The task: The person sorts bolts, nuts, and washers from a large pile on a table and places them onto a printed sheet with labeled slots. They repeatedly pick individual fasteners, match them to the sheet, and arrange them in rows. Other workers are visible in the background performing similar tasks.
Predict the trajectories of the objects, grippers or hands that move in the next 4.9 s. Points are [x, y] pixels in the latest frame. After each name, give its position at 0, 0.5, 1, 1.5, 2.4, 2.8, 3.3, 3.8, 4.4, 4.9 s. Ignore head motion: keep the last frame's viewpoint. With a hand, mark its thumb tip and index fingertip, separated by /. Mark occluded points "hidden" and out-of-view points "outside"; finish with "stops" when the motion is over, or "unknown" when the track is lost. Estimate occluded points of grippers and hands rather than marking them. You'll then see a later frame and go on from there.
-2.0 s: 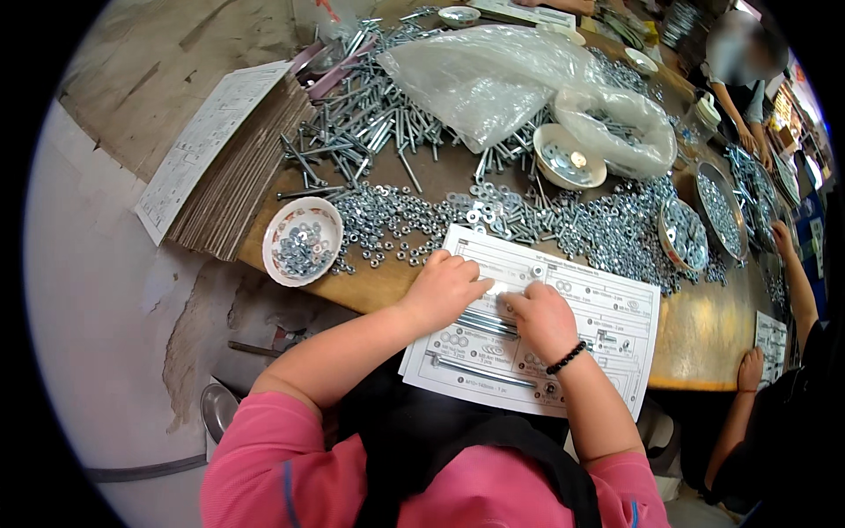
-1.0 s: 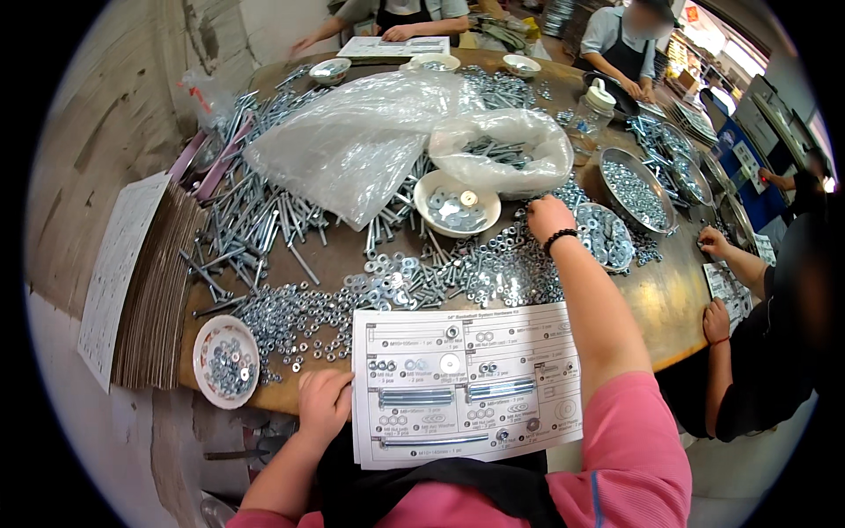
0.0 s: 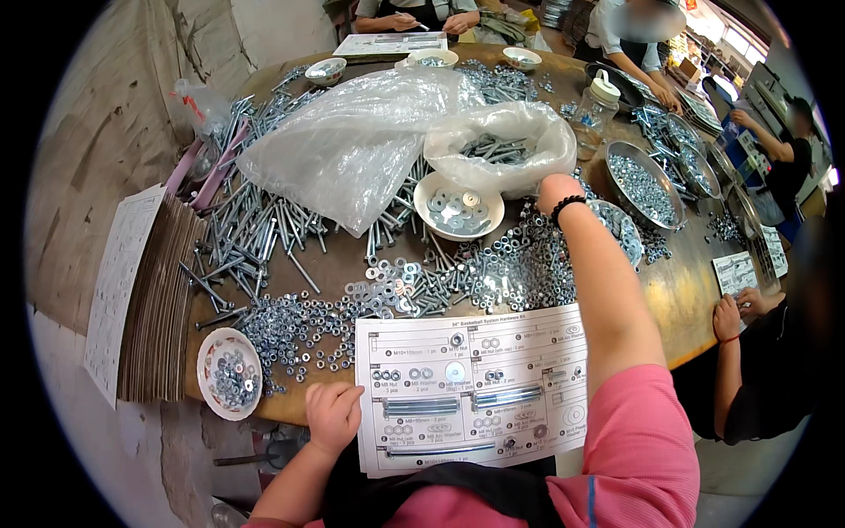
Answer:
printed hardware layout sheet: [475, 388] [475, 388] [475, 388] [475, 388] [500, 393] [552, 388] [596, 378] [599, 378] [610, 363] [650, 347]
printed hardware layout sheet: hidden hidden hidden hidden hidden [405, 406] [445, 394] stops
long steel bolt: hidden [520, 216] [377, 347] [650, 330] stops
left hand: [356, 398]/[360, 392] [353, 393]/[357, 386] [359, 350]/[355, 324] [373, 345]/[373, 329] [353, 392]/[356, 371] [415, 392]/[415, 371] [490, 394]/[490, 377] [487, 396]/[488, 379] [539, 404]/[539, 377] [569, 415]/[582, 386]
right hand: [546, 199]/[548, 195] [528, 209]/[525, 193] [391, 341]/[391, 334] [565, 358]/[564, 344] [608, 408]/[607, 397] [652, 389]/[649, 380] [689, 363]/[697, 353] [647, 350]/[647, 343] [681, 403]/[678, 393] [673, 384]/[662, 366]

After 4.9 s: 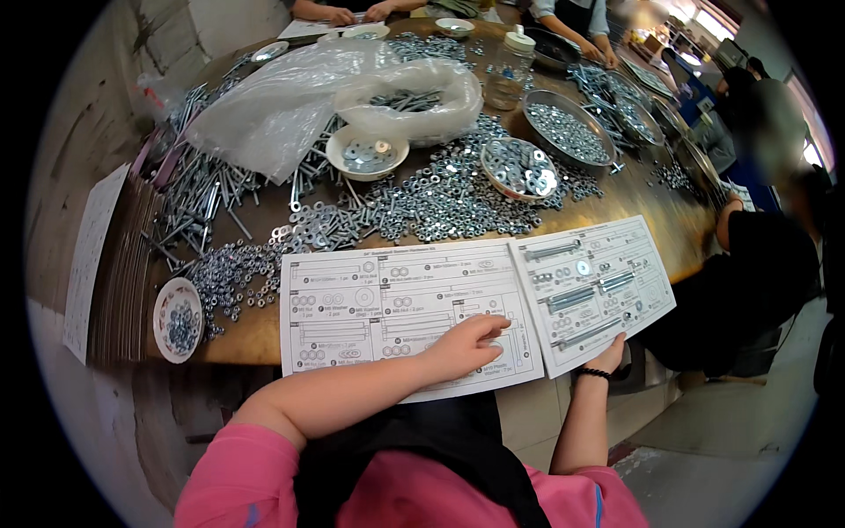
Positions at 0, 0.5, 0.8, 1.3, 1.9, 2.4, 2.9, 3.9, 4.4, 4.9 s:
printed hardware layout sheet: [591, 290] [616, 267] [697, 229] stops
printed hardware layout sheet: [407, 317] [399, 333] [395, 326] [385, 320] [391, 318] [418, 300] [418, 305] [411, 307] hidden hidden
thin bunch of printed layout sheets: [92, 257] [92, 257] [92, 257] [92, 257] [92, 257] [92, 257] [87, 252] [108, 157] [399, 316] [399, 319]
left hand: [493, 350]/[505, 321] [323, 353]/[321, 325] [289, 346]/[278, 322] [289, 333]/[290, 314] [299, 342]/[301, 327] [186, 313]/[170, 293] [107, 310]/[80, 281] [83, 289]/[76, 250] [313, 378]/[329, 357] [290, 341]/[277, 306]
right hand: [623, 330]/[610, 312] [643, 311]/[638, 303] [598, 301]/[603, 286] [538, 296]/[539, 281] [556, 299]/[556, 284] [557, 302]/[556, 287] [555, 295]/[551, 284] [556, 294]/[558, 281] [569, 305]/[548, 276] [527, 343]/[543, 317]

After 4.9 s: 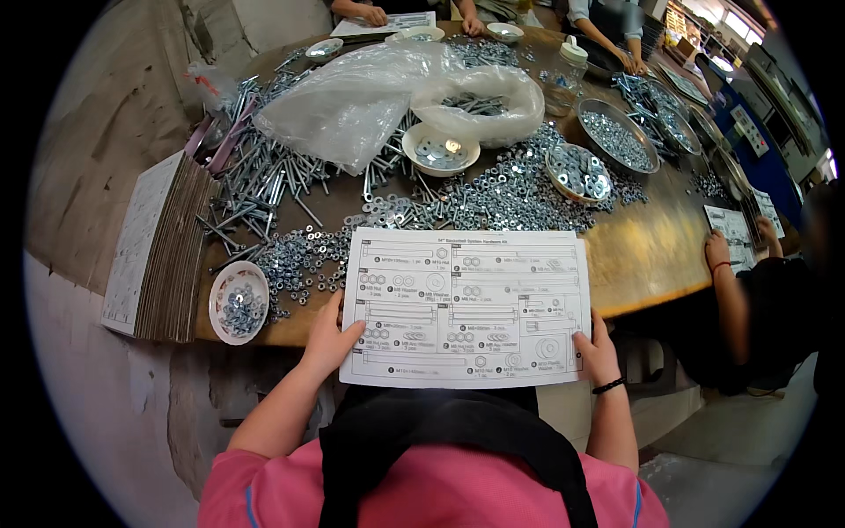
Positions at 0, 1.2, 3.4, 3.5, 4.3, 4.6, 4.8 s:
thin bunch of printed layout sheets: [465, 308] [468, 271] [474, 294] stops
left hand: [359, 326]/[345, 292] [357, 273]/[362, 251] [396, 215]/[390, 209] [394, 214]/[389, 209] [521, 341]/[526, 332] [514, 347]/[527, 333] [518, 343]/[532, 327]
right hand: [577, 334]/[591, 311] [585, 291]/[590, 270] unknown

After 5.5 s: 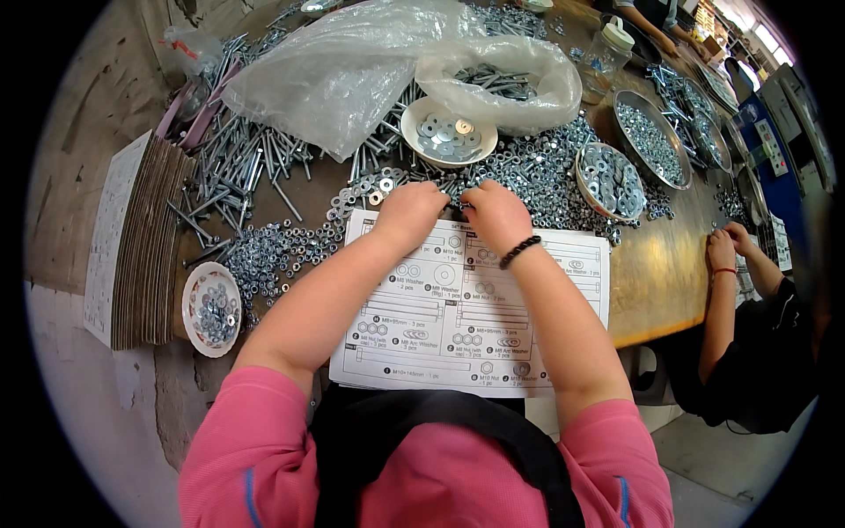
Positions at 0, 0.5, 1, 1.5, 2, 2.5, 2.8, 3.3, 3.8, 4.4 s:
small steel nut: hidden [522, 217] [575, 306] [569, 307] [568, 308] hidden hidden hidden hidden hidden
left hand: [436, 209]/[440, 204] [439, 207]/[443, 205] [483, 236]/[497, 227] [541, 310]/[538, 304] [436, 291]/[438, 251] [376, 310]/[358, 264] [381, 309]/[363, 265] [385, 311]/[369, 268] [368, 308]/[353, 266] [232, 290]/[222, 288]
right hand: [469, 212]/[466, 204] [518, 224]/[522, 218] [571, 313]/[575, 305] [570, 314]/[575, 304] [607, 238]/[611, 229] [507, 199]/[506, 189] [403, 206]/[402, 199] [427, 140]/[436, 142] [453, 164]/[439, 154] [461, 173]/[457, 158]

